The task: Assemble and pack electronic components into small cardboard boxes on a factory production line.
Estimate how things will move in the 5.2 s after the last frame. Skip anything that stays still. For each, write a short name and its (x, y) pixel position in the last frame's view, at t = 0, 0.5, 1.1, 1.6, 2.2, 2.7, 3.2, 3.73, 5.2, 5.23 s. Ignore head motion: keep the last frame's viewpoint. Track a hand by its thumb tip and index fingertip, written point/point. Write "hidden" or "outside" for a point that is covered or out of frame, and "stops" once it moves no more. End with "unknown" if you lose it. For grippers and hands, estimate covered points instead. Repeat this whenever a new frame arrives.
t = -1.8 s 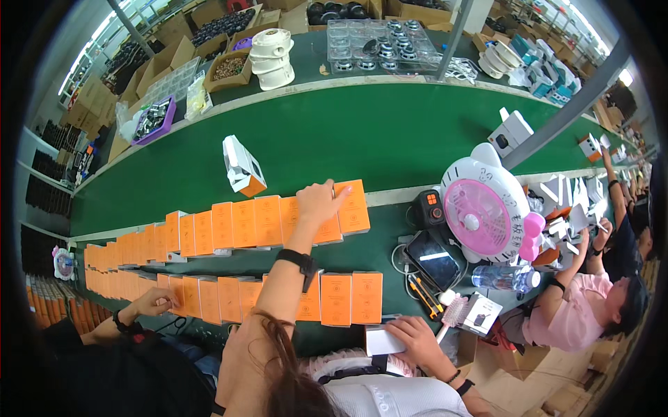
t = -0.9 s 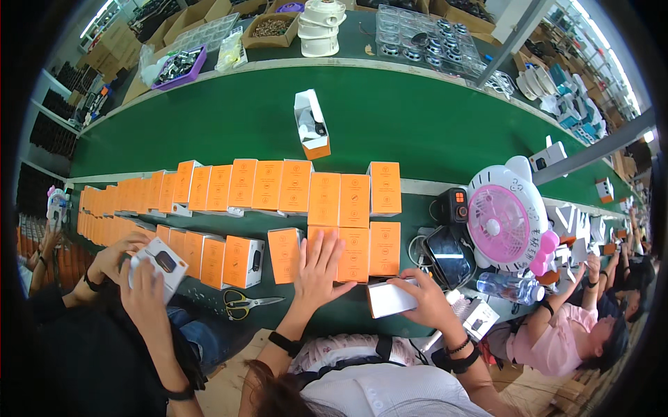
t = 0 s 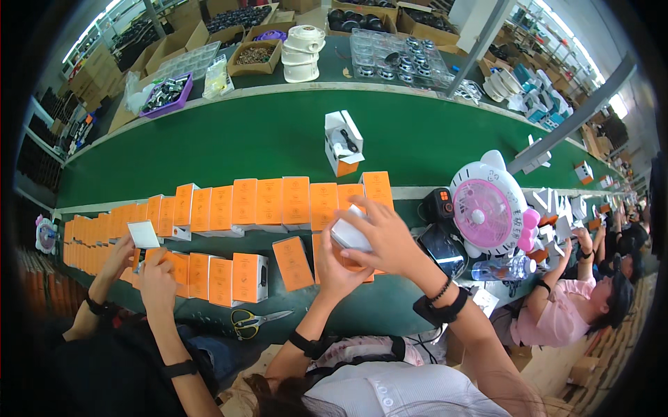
orange and white product box: (352, 236) (360, 228) (320, 106) (331, 120) (353, 125) (367, 135) (527, 153) stops
orange and white product box: (378, 190) (378, 190) (378, 190) (378, 190) (378, 190) (378, 190) (378, 190) (378, 190) (339, 243) (340, 242)
left hand: (377, 261)/(332, 221) (371, 254)/(343, 205) (337, 131)/(309, 104) (344, 149)/(317, 136) (325, 129)/(331, 142) (338, 135)/(344, 146) (392, 170)/(390, 191) (365, 219)/(359, 209) (357, 272)/(325, 211) (356, 272)/(324, 211)
right hand: (348, 254)/(350, 214) (350, 228)/(347, 204) (328, 119)/(325, 105) (343, 109)/(343, 111) (373, 117)/(379, 122) (398, 140)/(398, 133) (477, 140)/(451, 114) (408, 174)/(406, 154) (438, 270)/(457, 246) (434, 271)/(454, 245)

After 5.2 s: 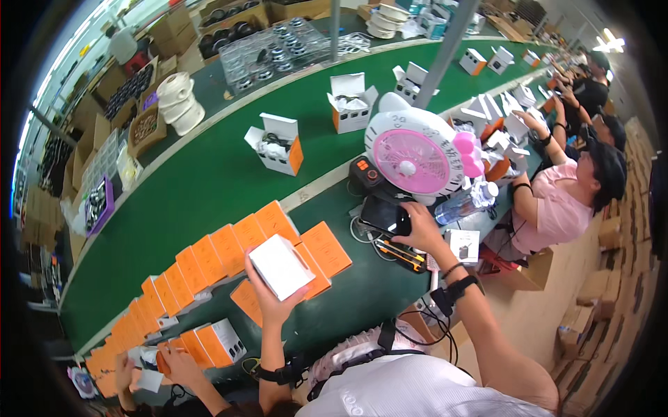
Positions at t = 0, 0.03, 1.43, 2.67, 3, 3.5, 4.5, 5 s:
orange and white product box: (281, 268) (281, 267) (288, 261) (278, 285) (270, 286) (258, 293) (289, 288) (252, 246)
left hand: (311, 286)/(252, 248) (310, 286)/(251, 249) (308, 289)/(244, 252) (314, 290)/(258, 263) (320, 283)/(262, 255) (323, 274)/(265, 263) (291, 258)/(266, 259) (256, 273)/(254, 271)
right hand: (401, 235)/(407, 203) (397, 237)/(403, 203) (404, 241)/(412, 219) (262, 275)/(260, 261) (281, 274)/(260, 237) (293, 285)/(285, 241) (299, 224)/(308, 234) (288, 169)/(289, 176)

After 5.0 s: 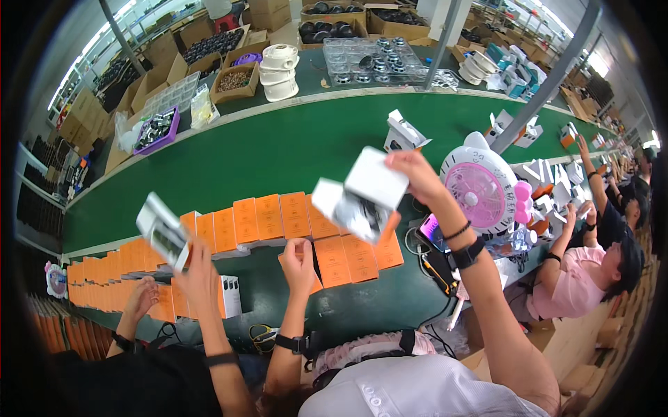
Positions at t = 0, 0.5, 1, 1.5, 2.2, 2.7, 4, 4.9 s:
orange and white product box: (360, 206) (360, 144) (477, 151) stops
orange and white product box: (312, 281) (298, 271) (300, 243) (349, 259) (353, 257) (362, 263) (363, 256) (357, 256)
yellow and black utility knife: (438, 276) (438, 276) (438, 276) (438, 276) (439, 274) (440, 273) (421, 279) (378, 266)
left hand: (315, 244)/(312, 242) (307, 262)/(274, 256) (317, 263)/(285, 230) (363, 273)/(325, 231) (374, 275)/(335, 237) (344, 269)/(330, 234) (349, 270)/(335, 238) (353, 276)/(340, 231)
right hand: (388, 162)/(385, 168) (376, 149)/(376, 153) (381, 223)/(377, 216) (337, 244)/(340, 230) (374, 228)/(375, 207) (448, 286)/(454, 274) (428, 294)/(424, 286) (396, 272)/(399, 257)

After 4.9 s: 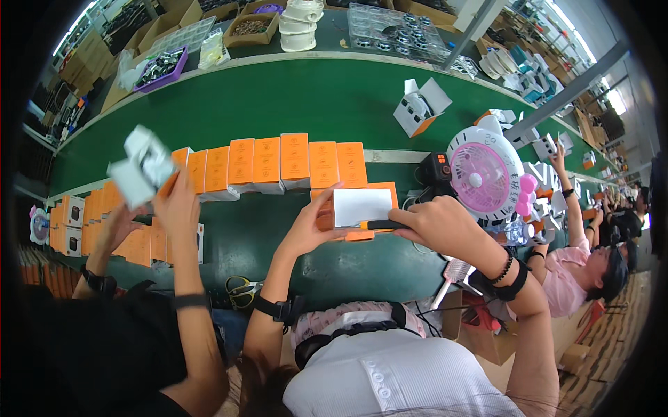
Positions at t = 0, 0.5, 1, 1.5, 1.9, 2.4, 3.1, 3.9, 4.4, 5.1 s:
orange and white product box: (360, 210) (358, 210) (369, 206) (389, 207) (377, 210) (369, 206) (386, 184) (336, 84) (377, 68) (377, 68)
orange and white product box: (332, 206) (332, 206) (332, 206) (332, 206) (332, 206) (332, 206) (332, 206) (323, 209) (319, 208) (354, 190)
yellow and black utility knife: (381, 224) (378, 225) (433, 244) (395, 253) stops
left hand: (349, 234)/(343, 184) (347, 233)/(343, 184) (344, 228)/(344, 184) (344, 228)/(345, 197) (361, 248)/(344, 189) (366, 227)/(336, 189) (315, 210)/(324, 213) (332, 220)/(312, 210) (329, 235)/(301, 207) (377, 220)/(338, 184)
right hand: (399, 234)/(404, 218) (398, 237)/(405, 222) (436, 261)/(436, 238) (404, 249)/(409, 227) (369, 230)/(367, 192) (371, 161)/(373, 175) (397, 207)/(393, 200) (355, 99)/(350, 101) (349, 196)/(358, 179) (353, 211)/(371, 173)

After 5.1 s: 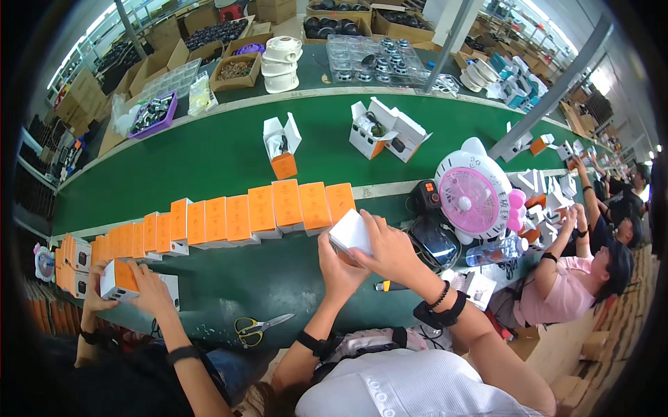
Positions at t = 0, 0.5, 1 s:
left hand: (377, 257)/(337, 228) (378, 253)/(335, 233) (358, 237)/(330, 241)
right hand: (353, 253)/(367, 214) (358, 241)/(362, 217) (385, 196)/(380, 200)

